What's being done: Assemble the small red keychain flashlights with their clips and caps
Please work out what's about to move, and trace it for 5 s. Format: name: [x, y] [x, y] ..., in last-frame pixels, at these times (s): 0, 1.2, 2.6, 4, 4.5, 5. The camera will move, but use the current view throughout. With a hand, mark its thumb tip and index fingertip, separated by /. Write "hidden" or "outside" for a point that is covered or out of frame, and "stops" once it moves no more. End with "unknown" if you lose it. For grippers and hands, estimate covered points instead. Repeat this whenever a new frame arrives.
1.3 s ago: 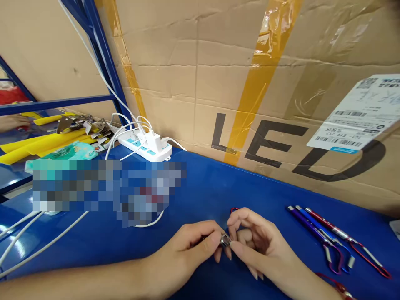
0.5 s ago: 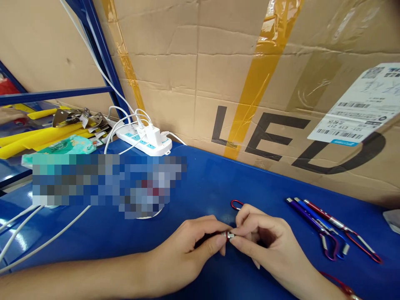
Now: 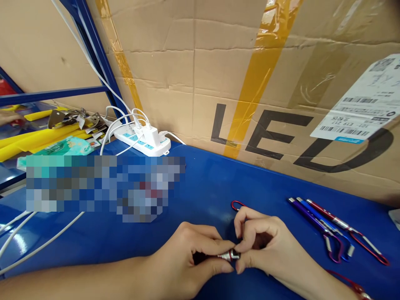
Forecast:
red keychain flashlight body: [220, 256] [209, 225] [198, 216] hidden hidden hidden
silver flashlight end cap: [234, 256] [229, 228] [206, 197] hidden hidden hidden
red carabiner clip: [238, 206] [238, 206] [220, 230] [221, 227] [224, 240] [225, 245]
left hand: [234, 263]/[245, 279] [226, 231]/[231, 228] [219, 221]/[203, 230] unknown
right hand: [224, 267]/[246, 264] [228, 232]/[227, 234] [228, 234]/[223, 234] [240, 253]/[219, 225] [240, 263]/[224, 231] [230, 246]/[230, 248]

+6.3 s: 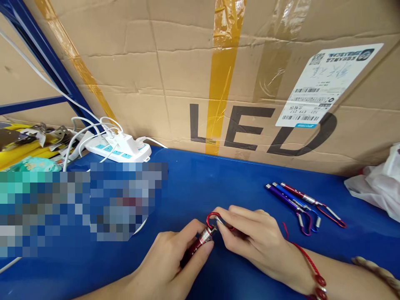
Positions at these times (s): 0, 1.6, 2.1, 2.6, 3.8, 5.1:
red keychain flashlight body: [199, 243] [282, 198] [278, 197] [244, 197] [226, 204] [232, 208]
red carabiner clip: [216, 219] [303, 231] [300, 229] [300, 229] [300, 229] [291, 215]
red flashlight with carabiner: [300, 195] hidden hidden [243, 183] [218, 182] [218, 182]
blue flashlight with carabiner: [289, 194] [289, 194] [291, 190] [255, 189] [234, 188] [234, 188]
purple flashlight with carabiner: [283, 197] [283, 197] [282, 193] [256, 194] [232, 193] [232, 193]
right hand: [221, 222]/[211, 223] [295, 207]/[293, 197] [286, 213]/[296, 195] [259, 201]/[246, 182] [293, 204]/[288, 209] [272, 207]/[267, 194]

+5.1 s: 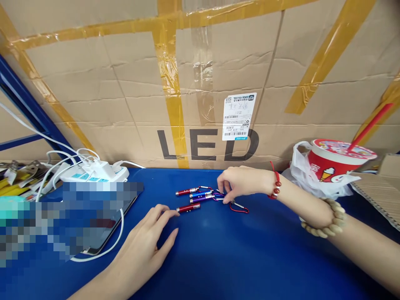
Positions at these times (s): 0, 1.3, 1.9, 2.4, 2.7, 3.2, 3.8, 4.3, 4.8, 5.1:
red keychain flashlight body: [188, 208] [161, 220] [158, 226] [148, 219] [146, 215] [148, 217] [151, 218] [154, 227] [150, 224] [152, 219]
silver flashlight end cap: hidden hidden hidden hidden hidden [169, 223] [169, 227] [173, 237] [171, 226] [177, 225]
red carabiner clip: [239, 208] [241, 214] [179, 235] [177, 222] [176, 222] [181, 222] [179, 223] [183, 231] [182, 223] [179, 221]
left hand: [174, 228]/[180, 218] [172, 221]/[172, 228] [179, 226]/[176, 235] [174, 226]/[158, 227] [170, 226]/[155, 223] [170, 223]/[156, 225] [172, 226]/[158, 228] [175, 236]/[157, 240] [173, 228]/[157, 234] [176, 227]/[159, 227]
right hand: [223, 203]/[221, 194] [227, 208]/[230, 205] [170, 253]/[169, 235] [173, 232]/[170, 228] [176, 226]/[168, 225] [177, 226]/[169, 224] [182, 228]/[172, 217] [182, 235]/[179, 239] [183, 223]/[180, 230] [182, 223]/[174, 222]

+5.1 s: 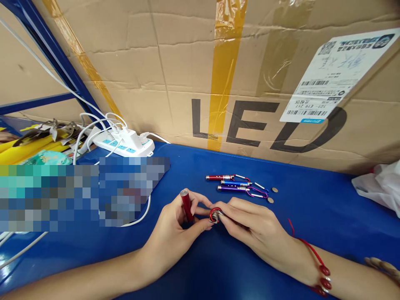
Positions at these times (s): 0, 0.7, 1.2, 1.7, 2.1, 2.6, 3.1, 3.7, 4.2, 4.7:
red keychain flashlight body: [188, 206] [191, 208] [197, 230] [199, 210] [198, 212] [198, 220] [211, 248] [211, 249] [206, 237] [209, 245]
silver flashlight end cap: [214, 218] [218, 219] [215, 224] [213, 224] [213, 228] [207, 232] hidden hidden hidden hidden
red carabiner clip: [216, 213] [216, 212] [216, 200] [222, 204] stops
silver button battery: [270, 200] [270, 200] [270, 200] [270, 200] [270, 200] [270, 207] [228, 264] [221, 255] [214, 248] [218, 251]
left hand: [212, 219]/[193, 216] [217, 222]/[194, 220] [210, 223]/[203, 234] [210, 223]/[206, 223] [212, 228]/[200, 226] [217, 236]/[202, 233] [218, 251]/[216, 265] [216, 253]/[214, 267] [206, 235]/[209, 248] [214, 246]/[211, 259]
right hand: [222, 218]/[210, 213] [224, 218]/[210, 211] [224, 205]/[211, 199] [235, 193]/[232, 193] [279, 200]/[272, 199] [284, 205]/[274, 208] [241, 271]/[230, 280] [235, 259]/[229, 270] [238, 260]/[222, 254] [237, 263]/[230, 260]

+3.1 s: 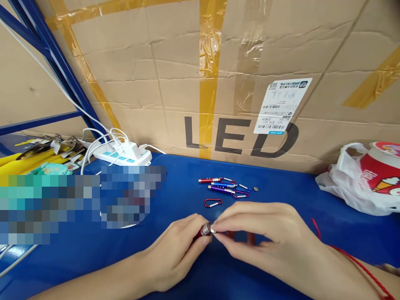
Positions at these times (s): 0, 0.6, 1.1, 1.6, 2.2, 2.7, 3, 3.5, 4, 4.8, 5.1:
red keychain flashlight body: [202, 232] [203, 232] [199, 223] [201, 230] [202, 230] [198, 223] [199, 221] [201, 232] [196, 221] [191, 211] [195, 211]
silver button battery: [212, 229] [209, 228] [203, 223] [207, 230] hidden hidden hidden hidden hidden hidden hidden
silver button battery: [256, 189] [256, 189] [256, 189] [256, 189] [256, 189] [255, 188] [251, 186] [215, 223] [203, 216] hidden hidden
left hand: [208, 232]/[207, 245] [207, 234]/[205, 246] [199, 221]/[201, 232] [205, 230]/[203, 241] [203, 228]/[205, 237] [204, 224]/[205, 232] [204, 224]/[210, 229] [210, 234]/[209, 242] [203, 221]/[205, 228] [197, 211]/[200, 216] [198, 212]/[205, 216]
right hand: [221, 233]/[214, 240] [219, 230]/[214, 237] [220, 229]/[209, 227] [219, 229]/[216, 234] [237, 198]/[234, 196] [262, 188]/[259, 190] [258, 184]/[257, 191] [223, 219]/[219, 221] [219, 223]/[209, 221] [210, 220]/[205, 224] [209, 210]/[209, 213]

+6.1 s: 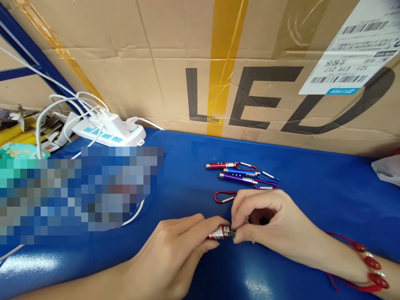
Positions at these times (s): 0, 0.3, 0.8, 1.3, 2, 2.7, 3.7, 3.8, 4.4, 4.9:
red keychain flashlight body: [216, 233] [216, 232] [222, 247] [213, 234] [212, 234] [206, 233] [206, 239] [208, 240] [217, 243] [211, 243]
silver flashlight end cap: [231, 232] [230, 229] [228, 243] [227, 228] [229, 236] [224, 227] [231, 233] [231, 236] [230, 242] [228, 238]
left hand: [212, 239]/[228, 237] [211, 236]/[229, 230] [205, 246]/[235, 235] [213, 240]/[233, 233] [213, 239]/[226, 241] [211, 242]/[226, 240] [214, 244]/[220, 244] [215, 248]/[221, 248] [216, 244]/[218, 259] [218, 243]/[220, 253]
right hand: [224, 234]/[233, 235] [225, 231]/[235, 234] [223, 246]/[230, 250] [223, 238]/[232, 235] [225, 245]/[217, 230] [221, 235]/[217, 223] [223, 236]/[229, 232] [223, 240]/[231, 236] [226, 235]/[233, 244] [224, 239]/[234, 241]

